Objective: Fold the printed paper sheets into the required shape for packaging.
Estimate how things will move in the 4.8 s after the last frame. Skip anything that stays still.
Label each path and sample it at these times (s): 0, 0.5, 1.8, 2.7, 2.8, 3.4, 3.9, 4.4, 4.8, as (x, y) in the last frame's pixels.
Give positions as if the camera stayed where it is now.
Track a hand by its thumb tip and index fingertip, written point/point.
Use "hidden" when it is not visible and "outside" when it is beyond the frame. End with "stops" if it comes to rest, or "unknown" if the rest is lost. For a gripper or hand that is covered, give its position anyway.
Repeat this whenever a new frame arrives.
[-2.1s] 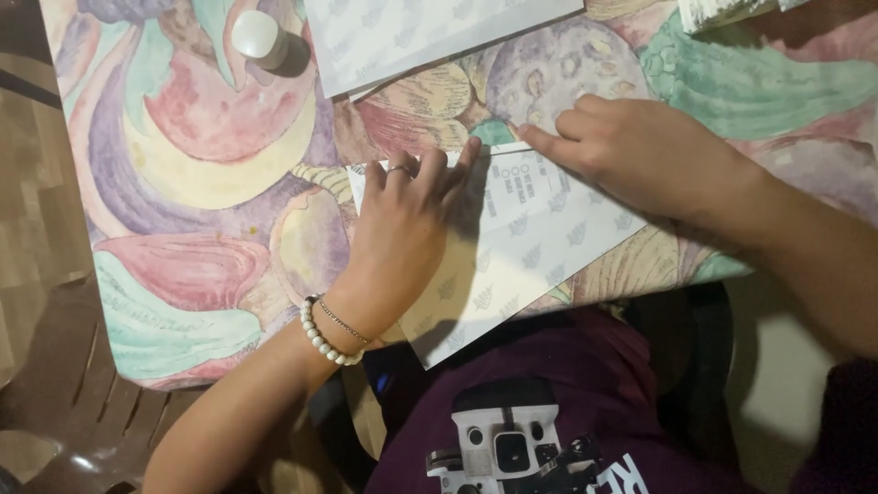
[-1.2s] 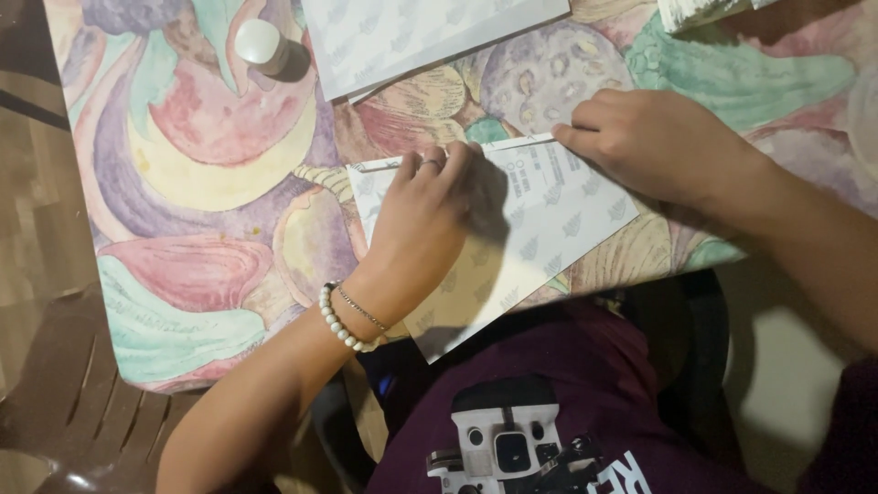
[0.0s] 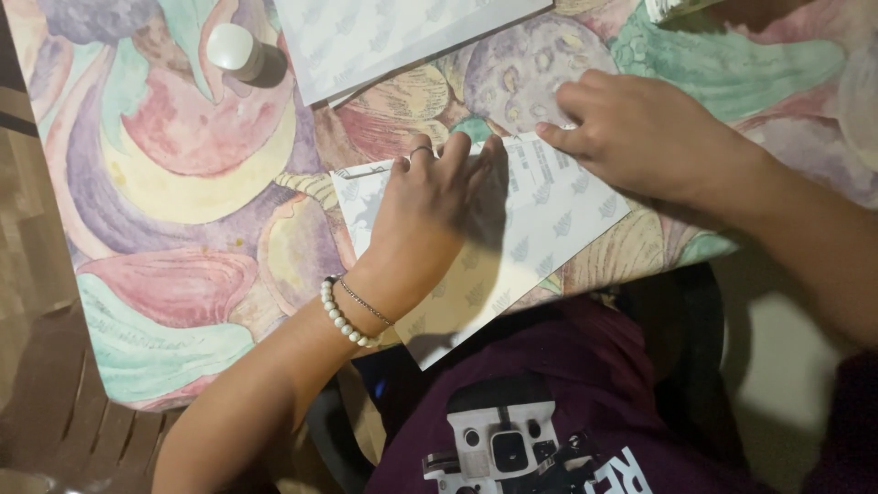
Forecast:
white printed paper sheet: (469, 231) (468, 230) (492, 231) (501, 229) (530, 210) (543, 149) (506, 183) (503, 143) (540, 154)
left hand: (451, 188)/(490, 136) (444, 186)/(492, 134) (499, 184)/(496, 159) (507, 160)/(507, 172) (505, 163)/(493, 159) (380, 199)/(280, 103) (376, 178)/(385, 155) (364, 171)/(377, 161) (417, 230)/(424, 228)
right hand: (579, 140)/(538, 125) (610, 130)/(555, 97) (680, 129)/(628, 99) (699, 141)/(731, 70) (698, 146)/(767, 42) (673, 184)/outside (540, 121)/(435, 112) (497, 273)/(481, 264) (487, 280)/(474, 251)

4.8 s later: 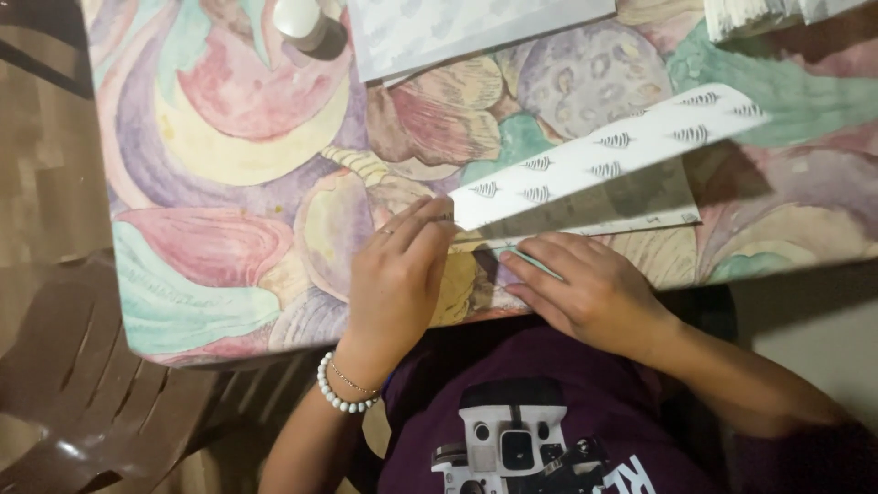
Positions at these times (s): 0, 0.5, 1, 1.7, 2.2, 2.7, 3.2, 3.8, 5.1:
white printed paper sheet: (583, 172) (586, 177) (593, 183) (581, 187) (580, 191) (575, 193) (568, 191) (575, 194) (578, 198)
left hand: (452, 231)/(459, 230) (457, 243)/(462, 236) (456, 242)/(456, 240) (454, 239)/(456, 237) (453, 247)/(466, 232) (441, 250)/(465, 236) (463, 263)/(477, 242) (464, 257)/(475, 254) (461, 255)/(480, 247)
right hand: (513, 288)/(504, 258) (520, 280)/(509, 256) (535, 279)/(520, 259) (522, 240)/(513, 236) (577, 238)/(567, 234) (591, 240)/(582, 230) (590, 244)/(580, 231) (628, 242)/(606, 229) (630, 242)/(614, 233)

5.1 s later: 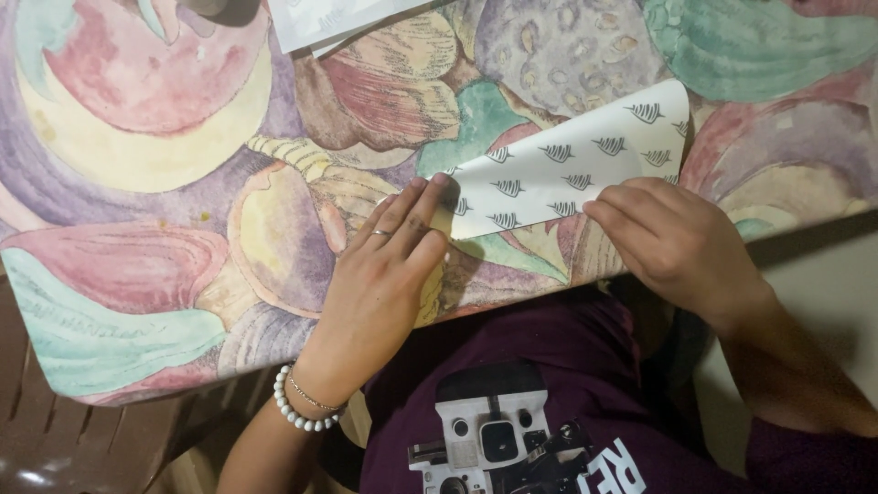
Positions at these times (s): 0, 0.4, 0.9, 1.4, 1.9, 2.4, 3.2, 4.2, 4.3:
white printed paper sheet: (549, 172) (548, 171) (546, 176) (529, 160) (535, 174) (535, 159) (539, 159) (522, 164) (525, 160)
left hand: (422, 248)/(443, 236) (424, 248)/(452, 204) (426, 251)/(439, 240) (422, 253)/(436, 245) (418, 263)/(458, 234) (441, 269)/(480, 239) (441, 232)/(478, 222) (441, 240)/(481, 199) (441, 241)/(480, 199)
right hand: (606, 214)/(590, 206) (622, 209)/(617, 202) (617, 229)/(602, 208) (469, 229)/(448, 172) (631, 107)/(613, 113) (604, 191)/(604, 179) (649, 194)/(634, 190) (541, 155)/(526, 167) (575, 135)/(556, 135)

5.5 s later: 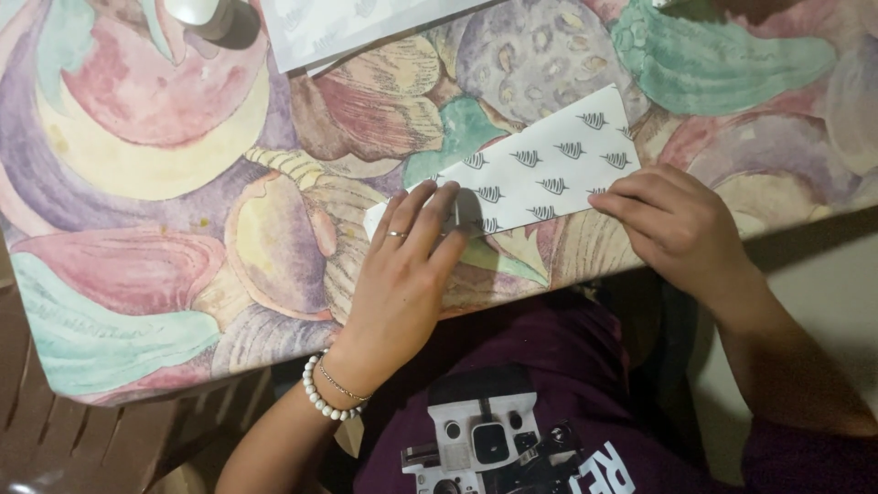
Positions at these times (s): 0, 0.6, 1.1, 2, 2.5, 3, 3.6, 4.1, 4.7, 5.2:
white printed paper sheet: (512, 174) (504, 170) (522, 174) (544, 194) (543, 190) (540, 189) (533, 180) outside outside outside
white printed paper sheet: (364, 18) (364, 18) (364, 18) (364, 18) (364, 18) (364, 18) (364, 18) (364, 18) (364, 18) outside
left hand: (436, 249)/(464, 236) (436, 255)/(461, 236) (440, 245)/(454, 219) (445, 283)/(424, 227) (444, 289)/(418, 231) (448, 295)/(417, 229) (426, 299)/(347, 239) (401, 305)/(286, 275) (345, 243)/(260, 174) (265, 36)/(250, 3)
right hand: (613, 201)/(594, 197) (518, 230)/(493, 182) (593, 110)/(674, 157) (609, 120)/(598, 106) (624, 103)/(619, 107) (627, 101)/(616, 102) (680, 79)/(668, 75) outside outside (419, 20)/(414, 18)

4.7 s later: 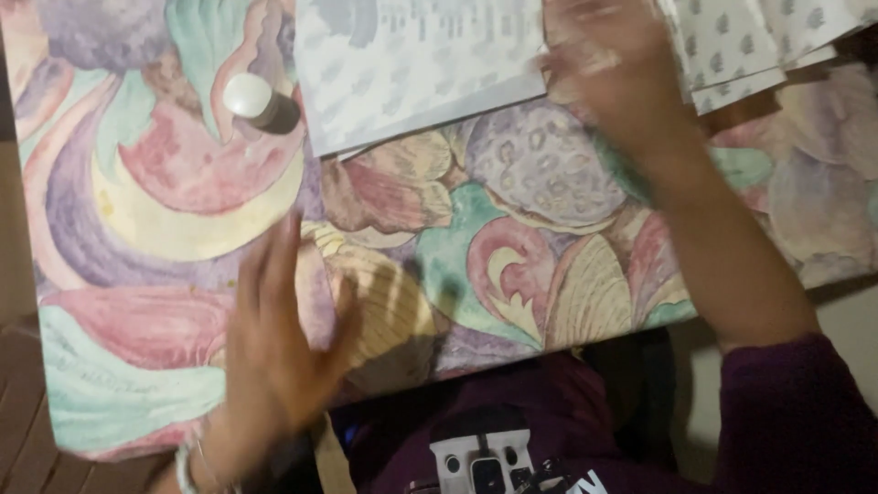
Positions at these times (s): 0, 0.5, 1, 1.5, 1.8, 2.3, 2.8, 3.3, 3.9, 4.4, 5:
white printed paper sheet: (418, 38) (412, 59) (434, 60) (417, 59) (402, 58) (404, 64) (407, 66) (418, 117) (434, 189) (474, 196) (496, 221)
left hand: (351, 282)/(290, 221) (295, 106)/(288, 82) (313, 144)/(341, 136) (345, 111)/(349, 130) (344, 114)/(338, 93) (359, 107)/(354, 115) (363, 85)/(347, 107) (268, 90)/(295, 116) (351, 238)/(361, 238) (348, 246)/(343, 236) (340, 252)/(348, 235)
right hand: (542, 57)/(540, 35) (423, 97)/(418, 95) (425, 83)/(414, 80) (407, 126)/(379, 50) (420, 83)/(418, 79) (419, 86)/(419, 82) (412, 101)/(407, 82) unknown

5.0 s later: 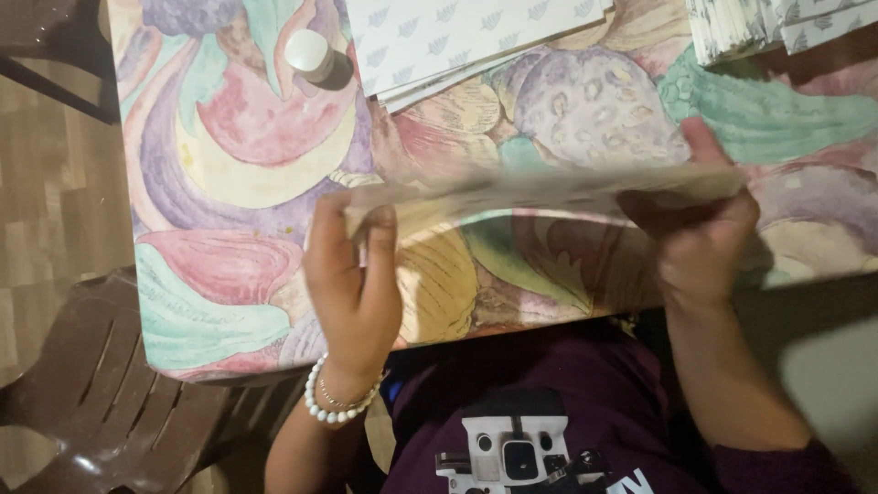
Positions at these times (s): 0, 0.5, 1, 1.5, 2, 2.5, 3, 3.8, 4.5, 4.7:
white printed paper sheet: (535, 189) (541, 184) (522, 179) (521, 164) (516, 165) (489, 170) (518, 207) (490, 236) (499, 241) (502, 247)
left hand: (382, 214)/(390, 198) (378, 206)/(381, 226) (366, 201)/(374, 222) (379, 199)/(388, 202) (381, 200)/(389, 212) (384, 206)/(394, 201) (391, 238)/(403, 231) (386, 170)/(388, 164) (389, 182)/(396, 180) (392, 183)/(400, 183)
right hand: (647, 190)/(691, 124) (664, 175)/(715, 107) (624, 168)/(697, 107) (614, 189)/(657, 119) (654, 159)/(751, 80) (582, 130)/(595, 123) (616, 132)/(606, 139) (490, 156)/(491, 155) (520, 164)/(514, 173) (522, 171)/(510, 178)

